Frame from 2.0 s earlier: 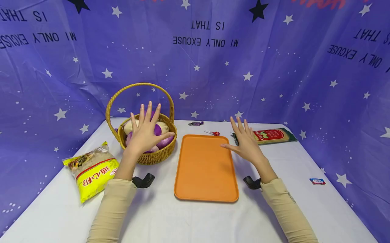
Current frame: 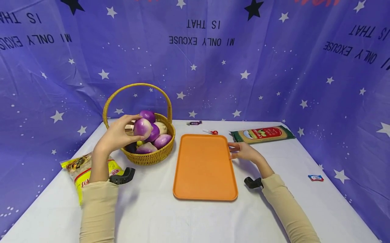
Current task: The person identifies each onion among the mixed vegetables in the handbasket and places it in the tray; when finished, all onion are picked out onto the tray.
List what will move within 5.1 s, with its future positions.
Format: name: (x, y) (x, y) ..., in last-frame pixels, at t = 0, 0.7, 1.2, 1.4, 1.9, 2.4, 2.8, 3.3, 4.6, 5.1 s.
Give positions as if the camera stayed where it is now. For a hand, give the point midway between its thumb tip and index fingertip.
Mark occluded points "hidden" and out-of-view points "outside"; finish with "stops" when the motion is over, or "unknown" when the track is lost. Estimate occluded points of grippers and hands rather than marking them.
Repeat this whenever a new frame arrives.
purple and white onion: (143, 128) (197, 135) (211, 139) (215, 139) (217, 142) (220, 144) stops
dark purple onion: (154, 133) (154, 133) (154, 133) (154, 133) (154, 133) (154, 133) (154, 133) (149, 132) (151, 126) (180, 124)
left hand: (142, 128) (199, 135) (212, 138) (216, 138) (214, 137) (197, 129) (165, 118) (148, 125) (150, 123) (179, 123)

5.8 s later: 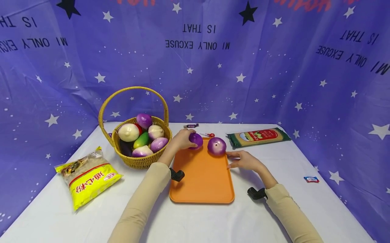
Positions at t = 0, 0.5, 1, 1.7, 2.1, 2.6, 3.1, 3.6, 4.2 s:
white onion with purple base: (142, 152) (142, 152) (142, 152) (142, 152) (143, 151) (142, 145) (169, 139) (190, 149) (191, 153)
left hand: (196, 139) (192, 138) (164, 136) (142, 147) (143, 151) (141, 143) (168, 139) (192, 150) (192, 153)

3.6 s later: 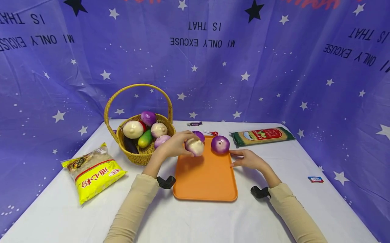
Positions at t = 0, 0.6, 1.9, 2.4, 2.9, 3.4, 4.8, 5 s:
white onion: (133, 130) (133, 130) (134, 127) (139, 130) (142, 126) (160, 120) (209, 158) (208, 158)
left hand: (195, 148) (196, 151) (138, 124) (138, 129) (142, 124) (162, 119) (210, 157) (210, 157)

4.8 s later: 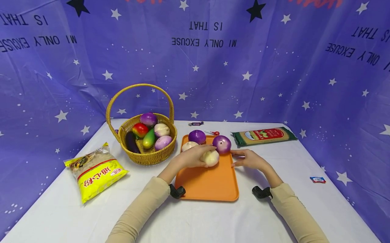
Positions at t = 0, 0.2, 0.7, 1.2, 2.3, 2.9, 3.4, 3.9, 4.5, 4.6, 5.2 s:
light purple onion: (163, 142) (163, 142) (163, 142) (163, 142) (164, 141) (164, 140) (166, 133) (188, 151) (192, 163) stops
left hand: (211, 157) (211, 157) (198, 143) (173, 132) (162, 142) (163, 141) (166, 133) (186, 151) (192, 164) (192, 164) (184, 148)

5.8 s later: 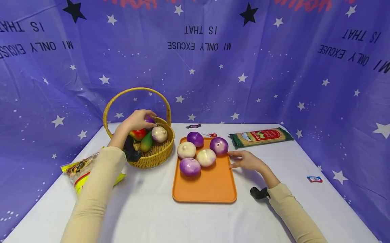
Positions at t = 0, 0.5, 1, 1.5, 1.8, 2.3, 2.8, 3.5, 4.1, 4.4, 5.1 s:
dark purple onion: (149, 120) (149, 121) (149, 114) (163, 123) (184, 137) (212, 167) (212, 173) (212, 169) stops
left hand: (154, 121) (147, 119) (148, 115) (162, 124) (183, 138) (212, 169) (214, 174) (211, 166) (172, 137) (158, 129) (158, 132)

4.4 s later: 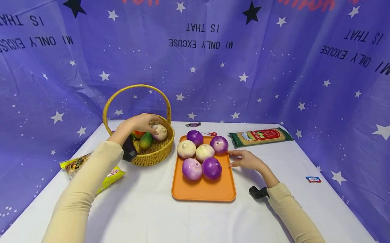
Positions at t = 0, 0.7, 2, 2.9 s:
white onion with purple tinge: (160, 132) (160, 132) (162, 132) (202, 181)
left hand: (159, 128) (158, 130) (159, 132) (200, 182)

